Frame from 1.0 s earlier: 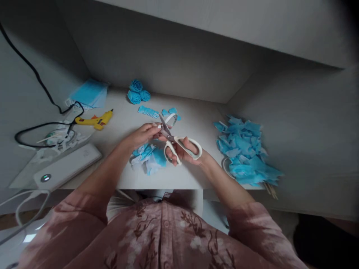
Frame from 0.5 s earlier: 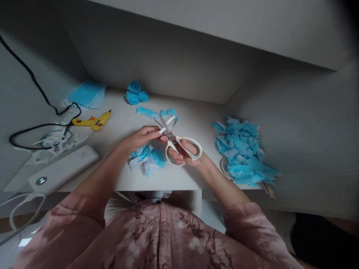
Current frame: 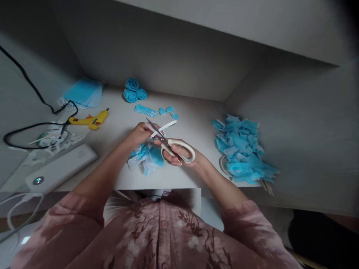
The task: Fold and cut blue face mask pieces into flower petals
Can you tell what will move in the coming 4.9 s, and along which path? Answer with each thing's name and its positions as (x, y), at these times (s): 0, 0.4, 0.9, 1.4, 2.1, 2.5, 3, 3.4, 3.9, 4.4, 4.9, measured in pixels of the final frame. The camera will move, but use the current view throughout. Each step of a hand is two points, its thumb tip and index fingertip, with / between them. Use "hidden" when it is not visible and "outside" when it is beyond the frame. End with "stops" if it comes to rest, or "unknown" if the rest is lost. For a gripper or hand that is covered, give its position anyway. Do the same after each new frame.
white-handled scissors: (171, 146) (171, 154) (176, 147) (175, 143) (180, 140) (177, 144) (175, 143) (174, 152) (182, 147) (180, 145) (185, 144)
thin white tape roll: (166, 128) (163, 120) (167, 124) (169, 126) (170, 123) (170, 126) (167, 125) (166, 125) (165, 123) (167, 125) (171, 124)
left hand: (161, 132)/(159, 136) (158, 122)/(157, 129) (162, 125)/(161, 134) (164, 129)/(162, 137) (163, 132)/(165, 134) (162, 129)/(159, 138) (161, 130)/(156, 137) (161, 124)/(159, 135) (157, 121)/(160, 135) (162, 128)/(161, 138) (162, 129)/(165, 133)
right hand: (173, 144)/(156, 146) (170, 164)/(153, 153) (178, 145)/(163, 147) (177, 139)/(161, 142) (186, 132)/(166, 143) (180, 137)/(162, 144) (176, 140)/(159, 142) (178, 156)/(158, 152) (185, 145)/(167, 148) (185, 138)/(163, 144) (191, 135)/(170, 145)

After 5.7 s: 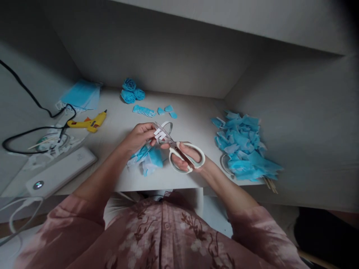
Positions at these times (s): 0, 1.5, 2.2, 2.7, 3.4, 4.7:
white-handled scissors: (178, 149) (167, 176) (188, 149) (182, 152) (177, 148) (177, 146)
thin white tape roll: (165, 131) (158, 130) (158, 126) (162, 128) stops
left hand: (162, 134)/(158, 135) (156, 126)/(154, 133) (156, 128)/(164, 123) (158, 123)/(164, 126) (160, 126)/(166, 126) (158, 125)/(163, 129)
right hand: (179, 142)/(160, 150) (162, 195)/(152, 175) (197, 140)/(173, 149) (188, 144)/(165, 155) (183, 141)/(162, 150) (181, 137)/(161, 146)

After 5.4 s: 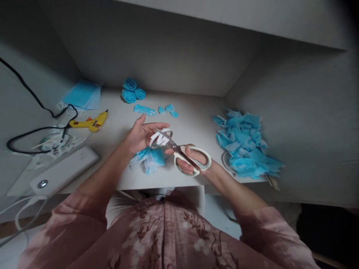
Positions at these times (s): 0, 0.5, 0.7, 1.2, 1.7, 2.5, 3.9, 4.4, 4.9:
white-handled scissors: (182, 152) (176, 169) (174, 170) (185, 164) (234, 152) (193, 164) (188, 151) stops
thin white tape roll: (164, 137) (165, 139) (166, 139) (159, 127) (190, 127) (191, 132) stops
pale blue rectangular mask piece: (159, 139) (159, 139) (159, 139) (159, 139) (159, 139) (159, 139) (159, 139) (159, 139) (148, 136)
left hand: (149, 113)/(168, 126) (165, 139)/(168, 134) (165, 141)/(169, 134) (156, 123)/(159, 115) (194, 138)/(200, 138) (182, 174)/(193, 168) (169, 158)/(174, 151) (141, 124)/(146, 124) (155, 130)/(153, 119)
right hand: (187, 146)/(169, 158) (177, 167)/(163, 167) (170, 173)/(163, 166) (182, 176)/(174, 147) (239, 143)/(223, 141) (199, 159)/(192, 154) (198, 124)/(196, 122) (164, 125)/(160, 124) (158, 129)/(156, 129)

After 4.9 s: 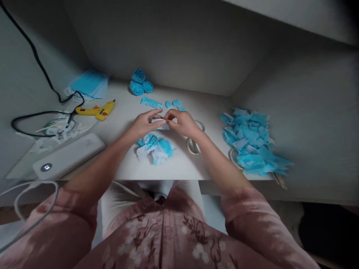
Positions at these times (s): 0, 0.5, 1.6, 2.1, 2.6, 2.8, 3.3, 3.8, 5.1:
pale blue rectangular mask piece: (160, 124) (158, 111) (168, 114) (168, 115) (176, 110) (172, 112) (168, 119) (166, 117) (169, 116)
left hand: (165, 121)/(162, 111) (162, 113)/(158, 117) (169, 126)/(165, 121) (166, 124)/(162, 120) (170, 121)/(166, 124) (167, 117)/(164, 122) (167, 120)/(162, 126) (165, 121)/(160, 127) (169, 121)/(163, 126)
right hand: (167, 121)/(165, 121) (173, 120)/(172, 110) (171, 120)/(170, 123) (166, 121)/(169, 105) (168, 120)/(172, 103) (172, 119)/(172, 102) (169, 129)/(162, 118) (167, 127)/(165, 128) (170, 130)/(164, 128)

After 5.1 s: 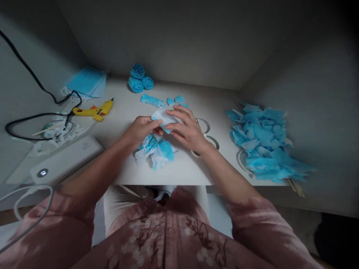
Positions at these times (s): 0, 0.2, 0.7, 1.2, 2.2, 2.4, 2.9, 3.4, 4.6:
left hand: (167, 121)/(162, 127) (168, 121)/(162, 128) (169, 125)/(166, 132) (169, 122)/(165, 131) (167, 121)/(162, 129) (168, 120)/(163, 130) (169, 126)/(166, 121) (167, 126)/(167, 118) (166, 124)/(160, 129)
right hand: (169, 131)/(163, 129) (167, 132)/(164, 132) (170, 122)/(169, 123) (169, 125)/(169, 126) (168, 133)/(163, 131) (167, 132)/(165, 133) (168, 126)/(167, 126) (169, 123)/(169, 125) (167, 124)/(168, 107)

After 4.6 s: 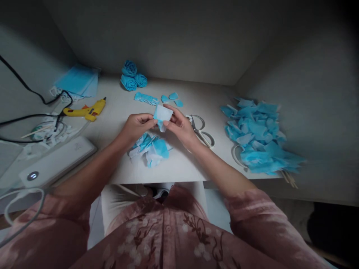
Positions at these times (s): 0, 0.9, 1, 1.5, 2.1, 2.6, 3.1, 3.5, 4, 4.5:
pale blue rectangular mask piece: (163, 115) (165, 126) (164, 126) (163, 128) (164, 125) (166, 123) (165, 125) (164, 125) (167, 121) (167, 122)
left hand: (159, 121)/(154, 127) (163, 127)/(160, 131) (162, 127)/(159, 131) (165, 125)/(160, 127) (165, 119)/(161, 123) (164, 118)/(164, 121) (163, 120)/(164, 123) (166, 120)/(162, 121) (162, 117)/(161, 121) (168, 120)/(160, 124)
right hand: (161, 121)/(161, 105) (161, 120)/(164, 122) (161, 120)/(165, 121) (170, 122)/(164, 123) (171, 120)/(163, 116) (167, 115)/(171, 123) (165, 118)/(168, 123) (165, 118)/(169, 125) (165, 119)/(169, 123) (166, 116)/(172, 125)

